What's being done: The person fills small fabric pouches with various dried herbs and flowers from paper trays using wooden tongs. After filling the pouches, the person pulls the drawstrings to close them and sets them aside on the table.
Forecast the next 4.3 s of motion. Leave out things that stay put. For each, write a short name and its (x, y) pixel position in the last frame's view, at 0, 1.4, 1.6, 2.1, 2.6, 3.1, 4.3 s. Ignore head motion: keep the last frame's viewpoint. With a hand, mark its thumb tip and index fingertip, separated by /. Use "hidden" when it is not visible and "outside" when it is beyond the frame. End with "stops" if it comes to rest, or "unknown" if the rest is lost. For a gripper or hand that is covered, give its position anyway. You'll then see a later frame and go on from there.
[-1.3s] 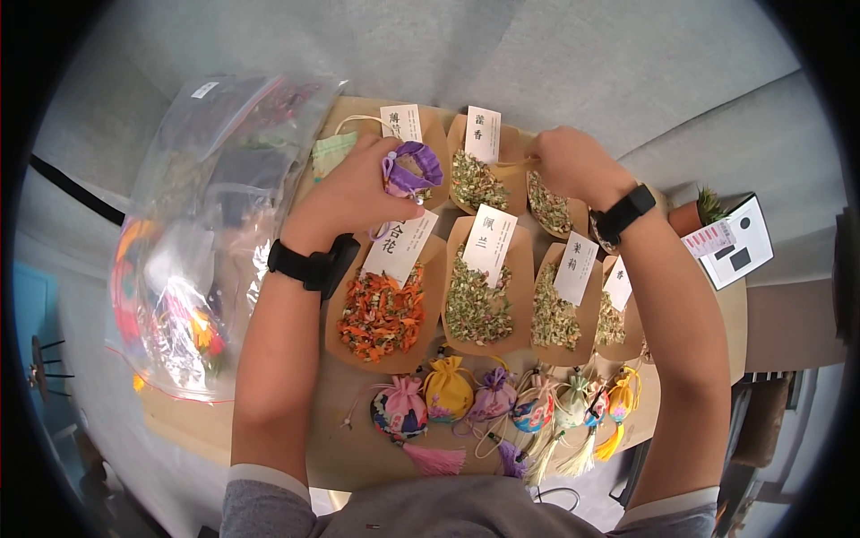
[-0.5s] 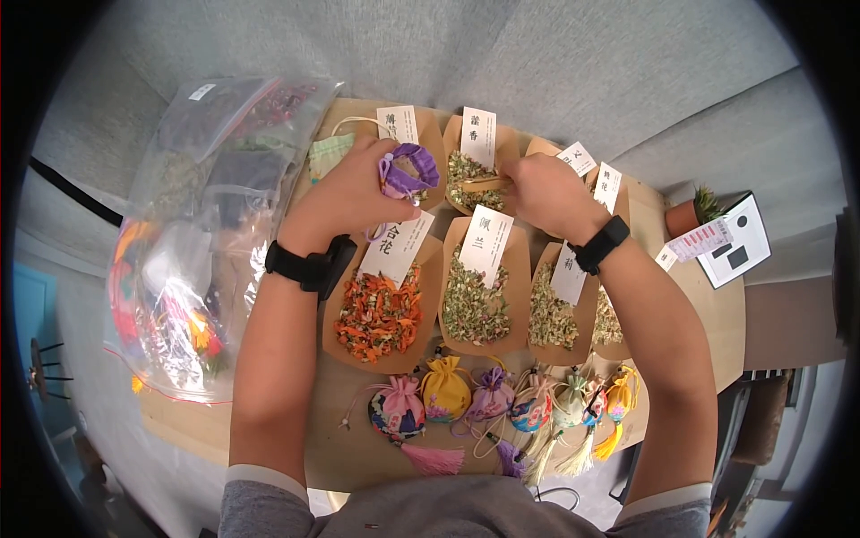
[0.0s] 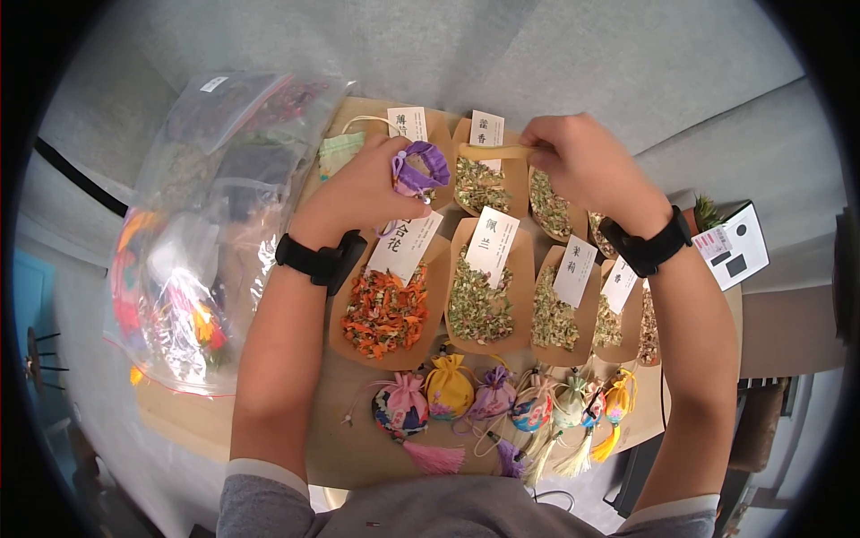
wooden tongs: (494, 152) (487, 193) (489, 190) (506, 158) (496, 185) (500, 179) (470, 170)
right hand: (540, 157)/(531, 153) (521, 199)/(513, 192) (524, 196)/(519, 192) (546, 167)/(540, 159) (537, 187)/(532, 182) (532, 182)/(528, 178) (519, 178)/(516, 171)

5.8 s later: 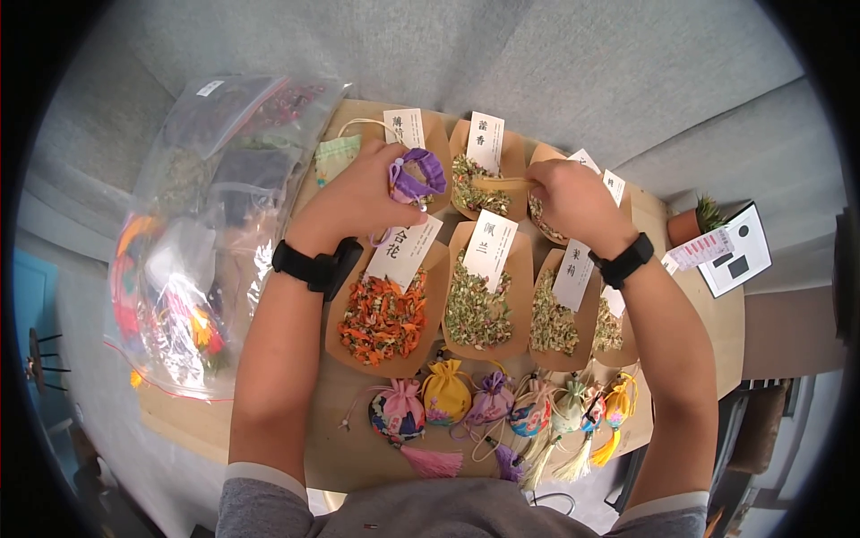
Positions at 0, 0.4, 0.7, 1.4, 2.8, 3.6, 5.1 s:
wooden tongs: (503, 184) (455, 165) (492, 197) (492, 202) (506, 177) (498, 183) (497, 199)
right hand: (540, 193)/(535, 182) (514, 170)/(511, 165) (534, 192)/(529, 186) (529, 208)/(524, 204) (540, 183)/(529, 172) (530, 191)/(523, 181) (525, 207)/(527, 203)

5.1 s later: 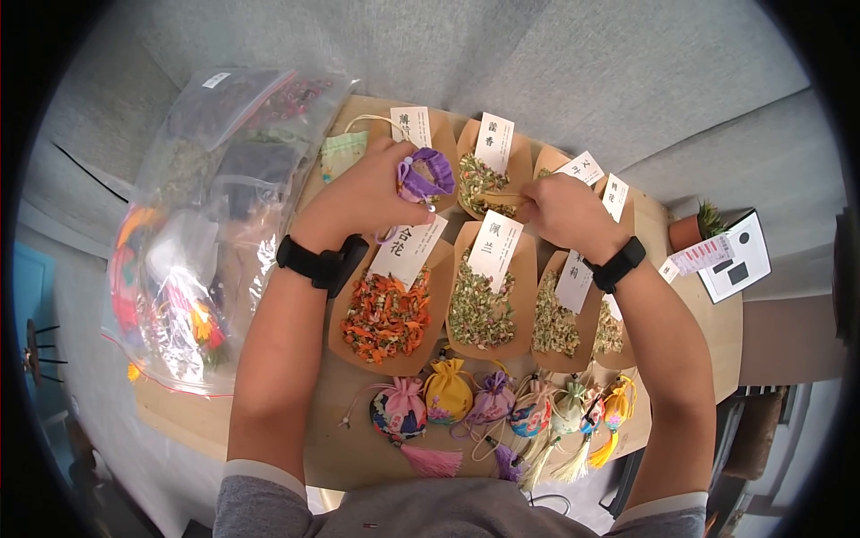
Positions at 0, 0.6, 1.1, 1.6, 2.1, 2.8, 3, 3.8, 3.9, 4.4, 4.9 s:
wooden tongs: (503, 199) (467, 169) (496, 192) (512, 172) (497, 196) (521, 175) (487, 161) (530, 190) (522, 197) (503, 203) (511, 198)
right hand: (530, 208)/(532, 204) (523, 177)/(521, 172) (534, 194)/(533, 192) (540, 178)/(535, 174) (533, 203)/(525, 196) (559, 185)/(550, 176) (537, 165)/(530, 160) (559, 196)/(560, 197) (553, 202)/(554, 203) (536, 215)/(528, 203) (546, 204)/(539, 196)

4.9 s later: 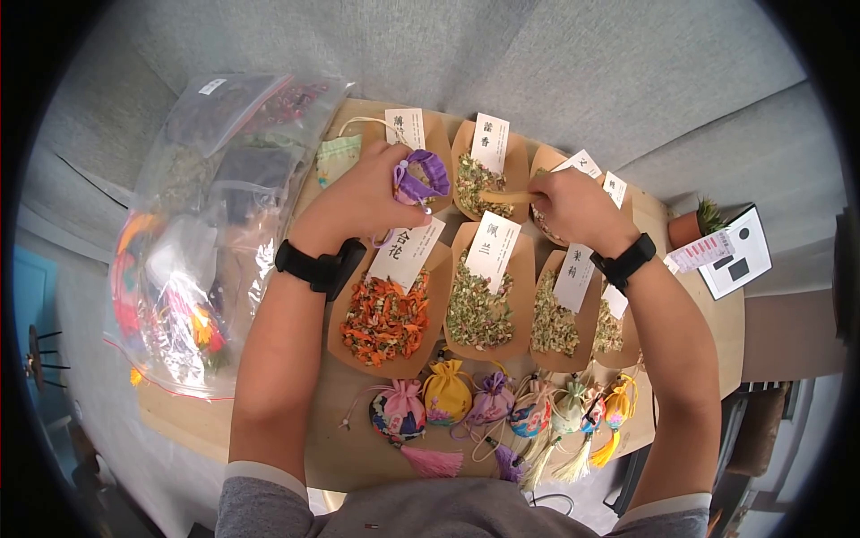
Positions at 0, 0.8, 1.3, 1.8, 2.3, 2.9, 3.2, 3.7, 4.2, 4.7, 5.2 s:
purple drawstring pouch: (421, 178) (397, 161) (325, 347) (484, 527) (567, 518) (679, 448) (655, 420) (638, 416) stops
wooden tongs: (508, 198) (471, 150) (341, 345) (540, 504) (624, 487) (705, 436) (674, 398) (669, 384) (678, 421) (666, 440) (665, 437)
light green drawstring pouch: (337, 157) (337, 157) (337, 157) (337, 157) (337, 157) (337, 157) (337, 157) (337, 157) (348, 147) (341, 142) (338, 131)
left hand: (423, 219)/(416, 163) (412, 203)/(402, 141) (413, 349)/(290, 246) (454, 526)/(460, 485) (564, 533)/(550, 512) (608, 480)/(607, 413) (457, 454)/(451, 410) (316, 244)/(302, 222) (340, 189)/(341, 137) (330, 171)/(336, 133) (322, 110)/(326, 102)
right hand: (543, 203)/(536, 196) (519, 156)/(512, 147) (372, 423)/(397, 367) (531, 523)/(545, 504) (588, 520)/(599, 495) (676, 446)/(677, 427) (654, 410)/(655, 407) (656, 401)/(661, 394) (670, 430)/(677, 420) (659, 449)/(664, 441) (656, 445)/(660, 438)

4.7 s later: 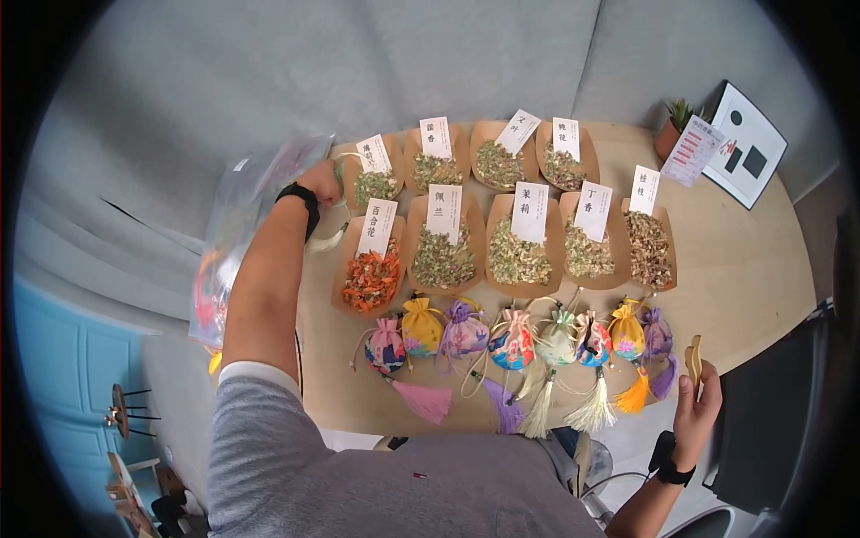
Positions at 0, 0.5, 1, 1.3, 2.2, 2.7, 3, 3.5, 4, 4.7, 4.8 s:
wooden tongs: (695, 363) (687, 357) (584, 310) (300, 318) (292, 206) (293, 155) (372, 170) (371, 183) (372, 176) (384, 172) (384, 182)
light green drawstring pouch: (337, 178) (322, 169) (281, 268) (290, 340) (300, 260) (289, 215) (318, 191) (328, 190) (327, 192) (333, 193) (334, 194)
left hand: (333, 198)/(333, 173) (305, 160)/(307, 154) (259, 296)/(259, 285) (283, 369)/(274, 353) (247, 328)/(239, 308) (306, 231)/(273, 195) (326, 204)/(307, 175) (341, 203)/(329, 177) (338, 205)/(323, 178) (342, 208)/(328, 177) (344, 209)/(329, 178)
right hand: (686, 375)/(695, 365) (676, 368)/(684, 360) (556, 361)/(560, 315) (319, 367)/(321, 326) (304, 240)/(314, 239) (302, 183)/(315, 188) (383, 164)/(394, 157) (383, 174)/(387, 172) (387, 165)/(388, 161) (396, 162)/(406, 159) (400, 171)/(408, 169)

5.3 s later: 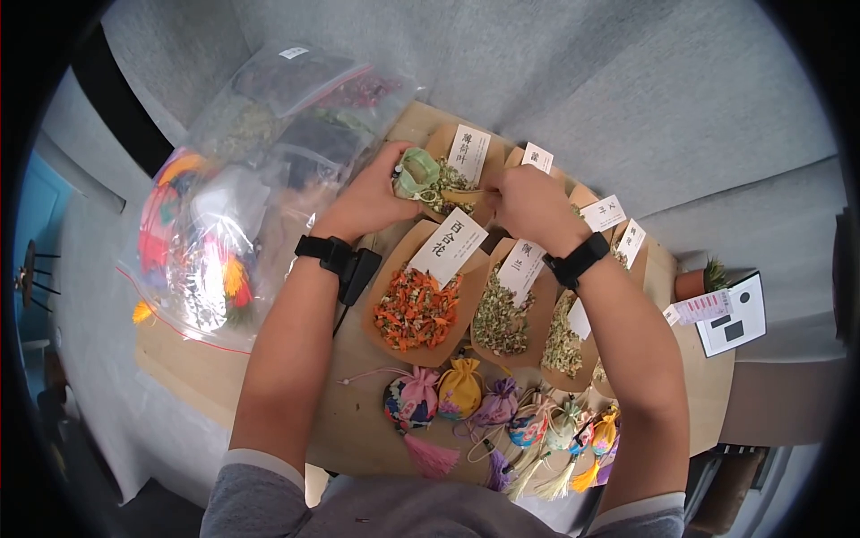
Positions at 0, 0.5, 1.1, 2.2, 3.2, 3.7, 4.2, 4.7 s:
wooden tongs: (465, 196) (456, 155) (482, 190) (466, 182) (471, 191) (472, 159) (484, 193) (455, 199)
right hand: (496, 199)/(497, 196) (499, 162)/(497, 155) (512, 193)/(508, 190) (499, 185)/(492, 177) (505, 190)/(498, 185) (502, 163)/(502, 155) (519, 190)/(516, 187) (491, 203)/(483, 198)

